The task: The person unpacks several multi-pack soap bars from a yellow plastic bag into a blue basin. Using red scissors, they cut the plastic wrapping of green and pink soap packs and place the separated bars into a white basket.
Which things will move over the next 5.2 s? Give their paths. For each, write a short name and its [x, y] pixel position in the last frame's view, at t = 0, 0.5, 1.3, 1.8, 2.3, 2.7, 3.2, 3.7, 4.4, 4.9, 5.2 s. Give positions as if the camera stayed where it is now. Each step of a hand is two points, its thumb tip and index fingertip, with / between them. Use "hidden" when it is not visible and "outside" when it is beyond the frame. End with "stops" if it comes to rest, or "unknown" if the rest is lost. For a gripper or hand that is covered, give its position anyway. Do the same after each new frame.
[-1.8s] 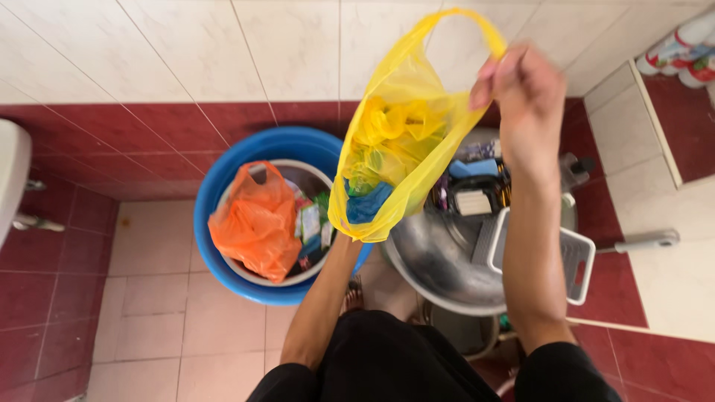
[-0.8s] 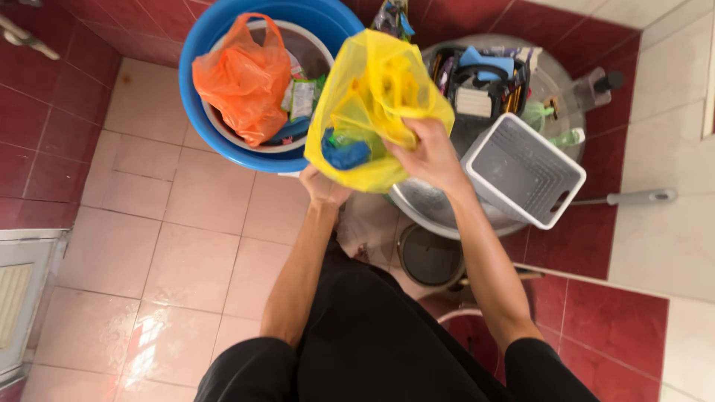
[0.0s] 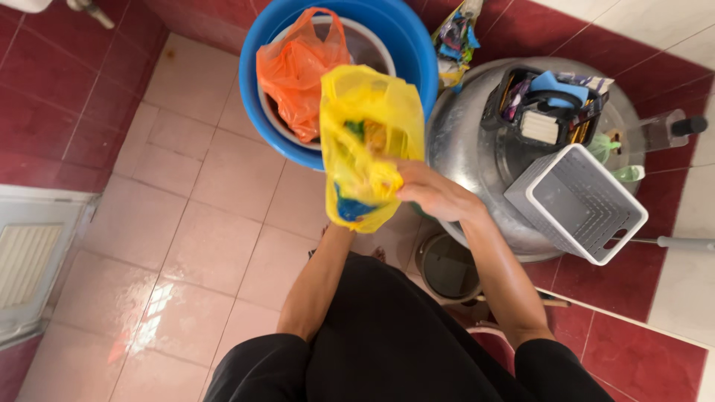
yellow plastic bag: [371, 140] [378, 131] [366, 136] [369, 133] [349, 138] [358, 126] [350, 82] [336, 78] [301, 82] [306, 87] [313, 80]
gold sachet strip: hidden hidden hidden hidden hidden hidden hidden hidden [338, 44] [389, 35] [404, 13]
left hand: [349, 148]/[374, 134] [341, 133]/[368, 123] [318, 129]/[342, 122] [306, 118]/[333, 108] [310, 134]/[325, 124] [318, 124]/[337, 121] [311, 79]/[317, 76] [303, 58]/[302, 57] [318, 98]/[324, 75] [277, 100]/[285, 71] [314, 78]/[311, 64]
right hand: [401, 194]/[379, 173] [356, 158]/[364, 95] [376, 140]/[378, 124] [397, 124]/[388, 110] [368, 123]/[363, 111] [370, 108]/[366, 96] [369, 66]/[366, 54] [352, 63]/[341, 53] [366, 45]/[361, 38] [431, 30]/[427, 22] [442, 11]/[446, 20]

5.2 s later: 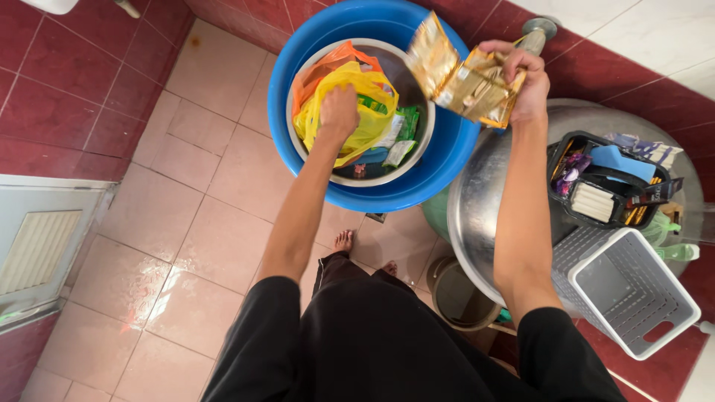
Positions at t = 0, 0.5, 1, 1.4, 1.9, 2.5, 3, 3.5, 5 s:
yellow plastic bag: [349, 109] [344, 111] [336, 75] [331, 91] [330, 104] [378, 73] [392, 80] [371, 91] [383, 101]
gold sachet strip: [467, 83] [434, 139] [419, 145] [393, 142] [385, 161] stops
green sachet strip: [372, 105] [381, 115] [369, 63] [360, 77] [357, 90] [314, 152] [325, 105] [336, 187] [312, 165]
left hand: [350, 108]/[348, 93] [361, 116]/[362, 105] [332, 55]/[345, 29] [332, 72]/[327, 52] [339, 86]/[329, 65] [309, 102]/[321, 96] [292, 97]/[294, 70] [341, 162]/[347, 143] [321, 129]/[323, 112]
right hand: [505, 70]/[508, 82] [450, 127]/[443, 121] [429, 131]/[424, 124] [397, 133]/[405, 120] [375, 119]/[379, 92] [428, 103]/[421, 97] [411, 115]/[414, 105] [341, 125]/[326, 109] [361, 145]/[346, 126]

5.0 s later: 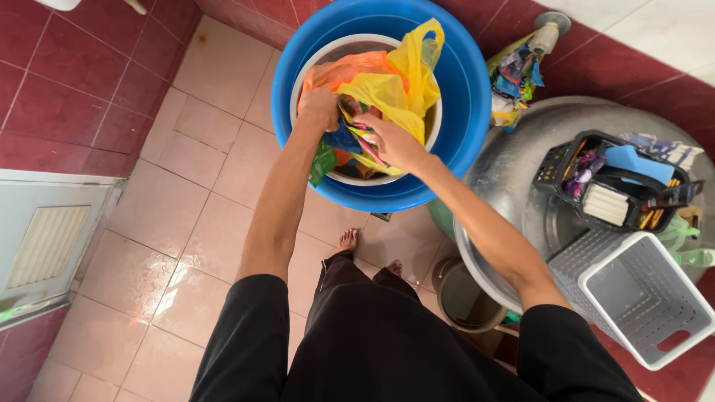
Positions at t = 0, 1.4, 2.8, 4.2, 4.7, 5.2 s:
yellow plastic bag: [393, 98] [360, 106] [332, 55] [342, 93] stops
green sachet strip: [323, 162] [293, 152] [273, 122] [465, 143] [450, 158] [403, 124]
pink sachet strip: [364, 134] [454, 89] [431, 99] stops
pink sachet strip: hidden [351, 156] [381, 116] [438, 144] [403, 145] [360, 152]
left hand: [330, 127]/[332, 110] [293, 119]/[302, 96] [263, 93]/[266, 59] [422, 128]/[430, 118] [422, 143]/[419, 127] [388, 115]/[369, 102]
right hand: [371, 142]/[356, 122] [486, 52]/[471, 45] [407, 126]/[409, 116] [443, 169]/[453, 160] [458, 177]/[468, 167] [407, 138]/[409, 134]

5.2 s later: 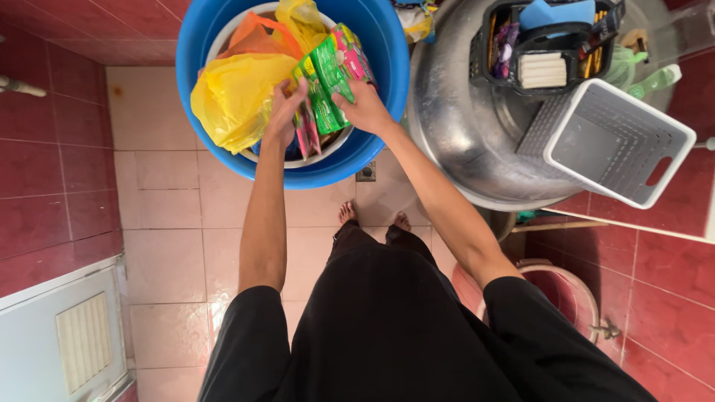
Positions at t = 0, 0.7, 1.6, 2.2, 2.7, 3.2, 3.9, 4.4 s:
green sachet strip: [326, 85] [348, 71] [539, 83] [492, 9] [452, 20] [450, 24] [451, 26] [505, 46]
red-handled scissors: hidden hidden outside hidden hidden hidden outside [702, 48]
left hand: [307, 83]/[287, 79] [330, 68]/[301, 48] [535, 68]/[544, 36] [475, 9]/outside [433, 23]/outside [431, 29]/outside [437, 27]/outside [492, 42]/outside
right hand: [334, 97]/[335, 92] [374, 84]/[368, 74] [600, 52]/[591, 38] [610, 14]/[603, 10] [609, 10]/[598, 1] [599, 20]/outside [641, 4]/outside [706, 90]/outside

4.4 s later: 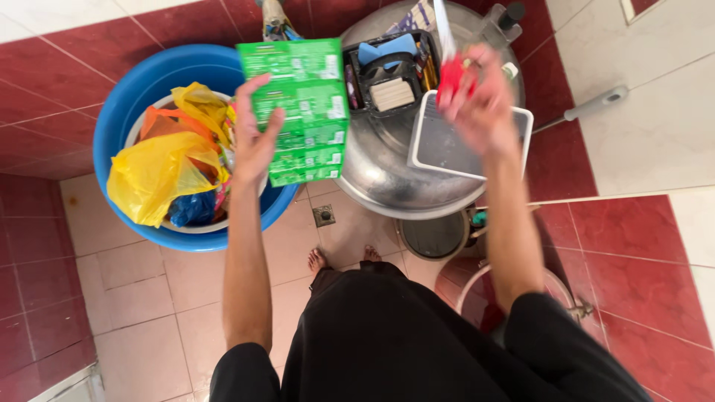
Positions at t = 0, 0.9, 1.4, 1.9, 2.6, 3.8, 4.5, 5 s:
green sachet strip: [298, 109] [270, 153] [276, 159] [274, 155] [274, 158] [286, 165] [303, 171] [306, 174]
red-handled scissors: [451, 69] [387, 188] [360, 194] [351, 189] [354, 192] [364, 196] stops
left hand: [285, 109]/[270, 79] [262, 156]/[255, 106] [270, 163]/[266, 110] [266, 162]/[262, 110] [264, 163]/[261, 108] [282, 174]/[285, 121] [296, 182]/[301, 129] [300, 187]/[305, 131]
right hand: [457, 101]/[468, 66] [390, 205]/[374, 194] [367, 212]/[351, 200] [361, 207]/[343, 197] [355, 206]/[350, 203] [364, 212]/[358, 206] [366, 209]/[356, 203] [366, 208]/[357, 197]

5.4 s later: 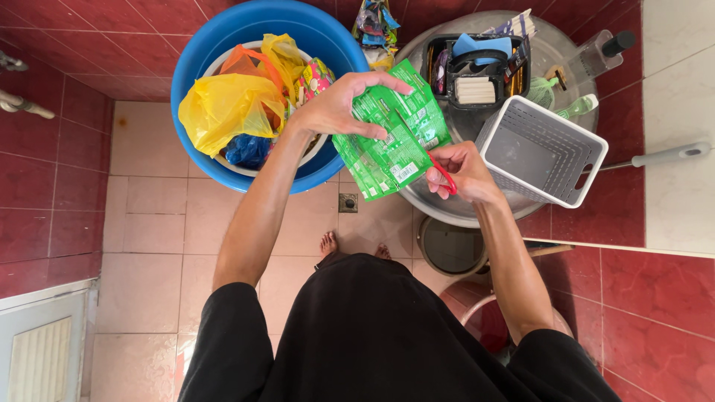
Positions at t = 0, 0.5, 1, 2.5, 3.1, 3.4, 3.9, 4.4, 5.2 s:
green sachet strip: [385, 140] [385, 139] [384, 145] [397, 160] [396, 163] [396, 165] [411, 150] [488, 160] [455, 205]
red-handled scissors: [431, 160] [430, 155] [424, 152] [423, 151] [422, 151] [421, 150] [535, 120] [553, 135] [510, 132]
single green sachet piece: hidden hidden hidden hidden hidden hidden [436, 98] [536, 112] [498, 147]
left hand: [387, 141]/[411, 92] [389, 142]/[412, 93] [392, 150]/[414, 101] [405, 165]/[421, 115] [406, 165]/[420, 113] [406, 164]/[420, 111] [413, 151]/[436, 93] [505, 158]/[542, 88] [459, 206]/[503, 164]
right hand: [428, 171]/[419, 164] [426, 168]/[419, 161] [423, 165]/[415, 159] [422, 165]/[414, 156] [420, 164]/[412, 157] [420, 162]/[412, 159] [526, 127]/[508, 114] [535, 133]/[551, 124] [521, 138]/[518, 129]

